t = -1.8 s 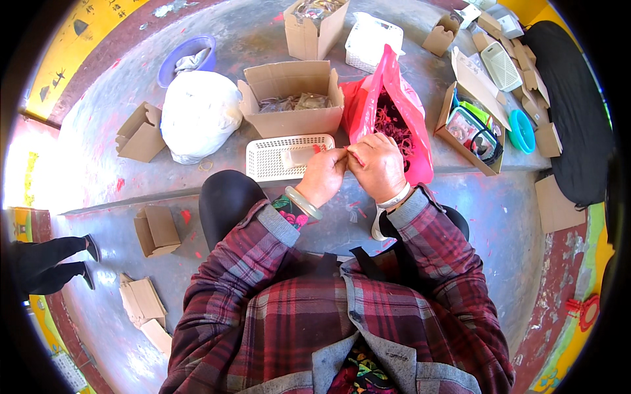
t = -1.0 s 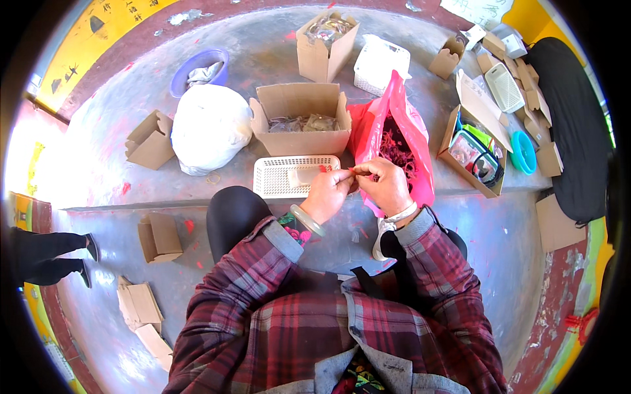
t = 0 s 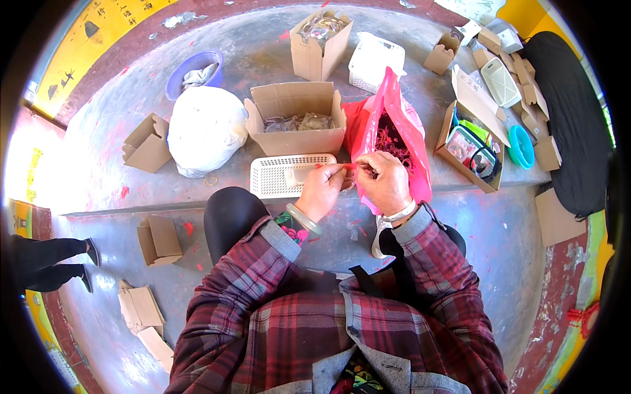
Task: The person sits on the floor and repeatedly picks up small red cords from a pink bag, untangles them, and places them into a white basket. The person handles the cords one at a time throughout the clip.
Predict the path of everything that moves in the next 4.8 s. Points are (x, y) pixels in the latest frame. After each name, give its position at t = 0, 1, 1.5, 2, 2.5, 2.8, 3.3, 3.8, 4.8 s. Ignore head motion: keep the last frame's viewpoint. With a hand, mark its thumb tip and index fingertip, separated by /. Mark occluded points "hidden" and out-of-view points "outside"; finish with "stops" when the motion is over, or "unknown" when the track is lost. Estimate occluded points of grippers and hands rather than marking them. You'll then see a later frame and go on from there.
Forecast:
small clear packet with cord bracelet: (347, 171) (350, 174) (349, 175) (347, 178) (344, 190) (345, 190) (344, 190) (345, 191) (350, 192)
right hand: (362, 170)/(362, 165) (358, 174)/(361, 174) (355, 176)/(361, 179) (410, 168)/(409, 166) (470, 251)/(470, 250) (455, 269)/(455, 267) (464, 260)/(464, 256) (475, 249)/(477, 250) (487, 240)/(480, 242)

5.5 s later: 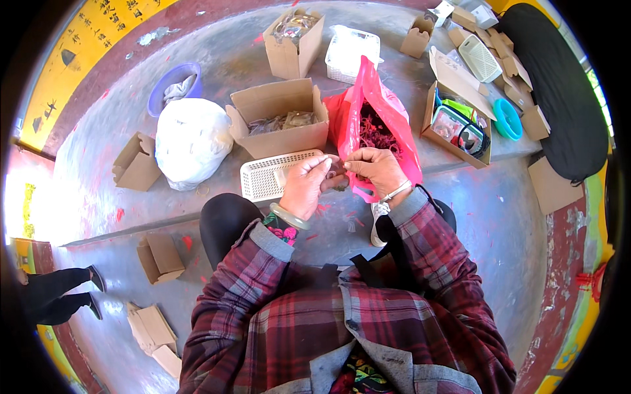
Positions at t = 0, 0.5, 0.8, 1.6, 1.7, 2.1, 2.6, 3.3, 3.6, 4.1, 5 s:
small clear packet with cord bracelet: (337, 170) (345, 181) (345, 182) (347, 182) (347, 182) (346, 181) (345, 175) (345, 178) (346, 178) (340, 176) (343, 183)
left hand: (328, 161)/(338, 158) (338, 167)/(344, 166) (336, 167)/(344, 166) (329, 166)/(342, 163) (328, 165)/(340, 160) (333, 166)/(341, 165) (338, 166)/(345, 163) (340, 171)/(339, 170) (341, 169)/(340, 169) (334, 164)/(335, 166) (342, 167)/(341, 174)
right hand: (347, 165)/(346, 163) (354, 166)/(351, 165) (352, 168)/(348, 163) (359, 168)/(350, 167) (358, 168)/(350, 166) (359, 170)/(348, 166) (353, 166)/(350, 162) (349, 174)/(351, 171) (353, 172)/(355, 170) (361, 167)/(364, 167) (353, 169)/(353, 170)

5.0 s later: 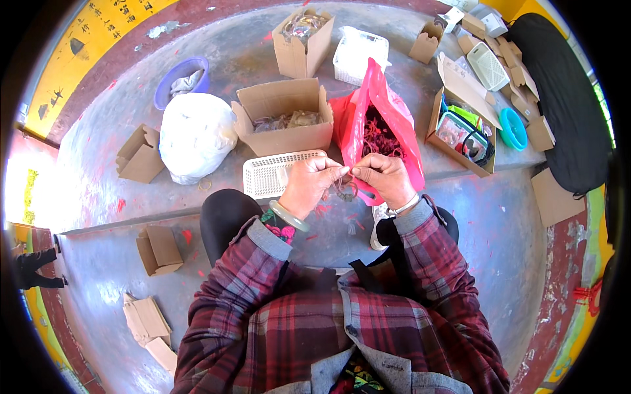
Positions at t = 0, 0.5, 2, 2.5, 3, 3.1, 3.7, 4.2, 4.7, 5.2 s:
small clear packet with cord bracelet: (345, 185) (346, 187) (349, 180) (337, 165) (270, 105) (270, 124) stops
left hand: (344, 170)/(342, 176) (341, 169)/(342, 172) (343, 181)/(347, 178) (323, 164)/(326, 167) (254, 107)/(252, 107) (241, 104)/(235, 101) (304, 182)/(302, 176) (299, 176)/(299, 171) (298, 178)/(298, 178) (298, 181)/(297, 181)
right hand: (356, 171)/(356, 173) (359, 172)/(357, 170) (372, 152)/(368, 158) (383, 144)/(375, 151) (378, 149)/(369, 159) (376, 150)/(368, 160) (380, 156)/(371, 164) (370, 160)/(363, 171) stops

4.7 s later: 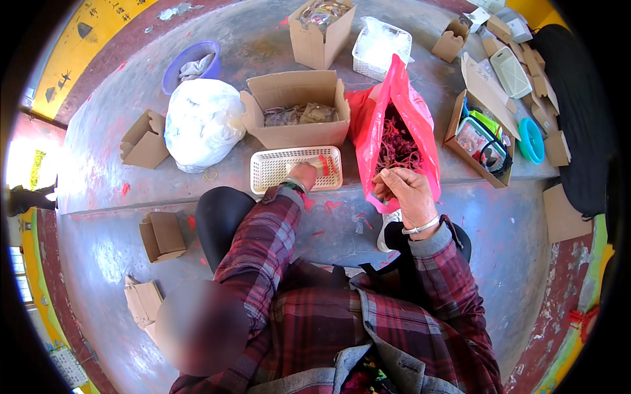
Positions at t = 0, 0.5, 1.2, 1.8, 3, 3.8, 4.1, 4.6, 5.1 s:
empty clear pouch with red strip: hidden hidden (315, 165) (345, 143) (360, 162) (361, 162) (358, 164) (361, 154) (359, 156)
left hand: (308, 173)/(308, 172) (307, 175)/(307, 175) (309, 170)/(307, 168) (335, 159)/(336, 159) (361, 173)/(365, 174) (363, 177)/(368, 173) (360, 174)/(367, 172) (359, 171)/(368, 170) (356, 173)/(360, 174)
right hand: (387, 171)/(378, 181) (384, 173)/(375, 182) (384, 174)/(375, 184) (397, 165)/(390, 167) (367, 188)/(366, 188) (366, 188)/(367, 188) (366, 188)/(367, 188) (372, 183)/(372, 185) (369, 184)/(368, 180)

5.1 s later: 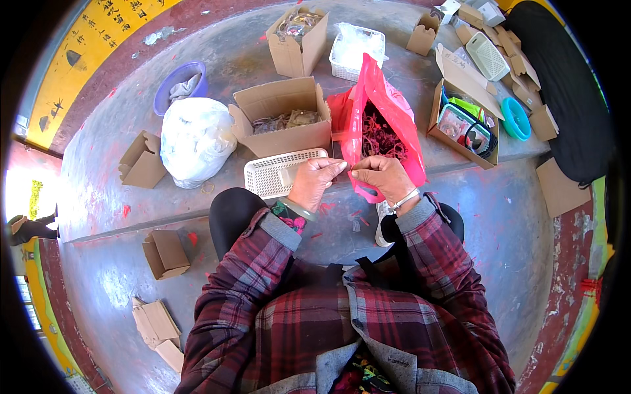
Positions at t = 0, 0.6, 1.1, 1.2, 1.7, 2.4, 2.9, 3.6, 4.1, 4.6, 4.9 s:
empty clear pouch with red strip: (342, 150) (348, 159) (345, 151) (343, 152) (341, 153) (353, 179) (350, 181) (344, 204) (341, 212) (340, 209) (338, 206)
left hand: (341, 166)/(345, 166) (347, 170)/(347, 170) (346, 166)/(349, 166) (344, 165)/(349, 165) (342, 166)/(344, 167) (350, 181)/(346, 178) (354, 191)/(354, 182) (348, 214)/(355, 205) (350, 228)/(354, 212) (347, 219)/(349, 211) (341, 216)/(345, 210)
right hand: (354, 174)/(354, 171) (352, 178)/(353, 177) (354, 176)/(354, 177) (353, 177)/(353, 177) (353, 180)/(351, 179) (361, 176)/(362, 166) (359, 181)/(359, 178) (352, 209)/(349, 207) (348, 221)/(343, 217) (347, 219)/(340, 210) (349, 214)/(342, 208)

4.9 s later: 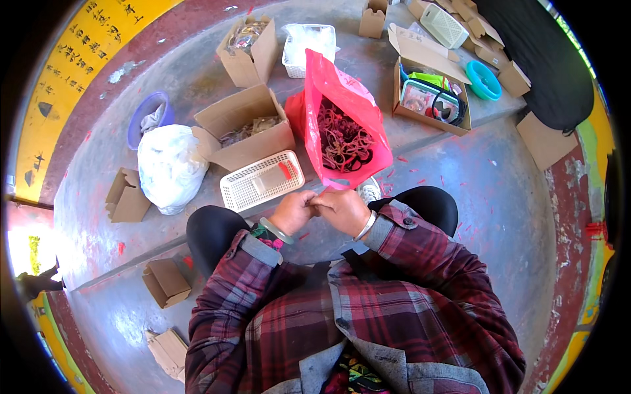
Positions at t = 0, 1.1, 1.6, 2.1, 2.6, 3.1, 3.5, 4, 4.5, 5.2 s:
empty clear pouch with red strip: (311, 202) (302, 184) (295, 179) (291, 180) (299, 181) stops
pink plastic bag of red cords: (341, 124) (341, 124) (341, 121) (334, 113) (346, 117) stops
left hand: (317, 211)/(320, 205) (304, 184)/(311, 182) (297, 180)/(304, 177) (293, 182)/(301, 178) (299, 183)/(308, 179) stops
right hand: (321, 208)/(313, 203) (311, 203)/(298, 180) (330, 160)/(324, 153) (342, 125)/(340, 117) (376, 111)/(374, 104) (374, 130)/(373, 127) (358, 127)/(350, 119) (355, 123)/(352, 118) (368, 124)/(360, 119) (359, 131)/(363, 125)

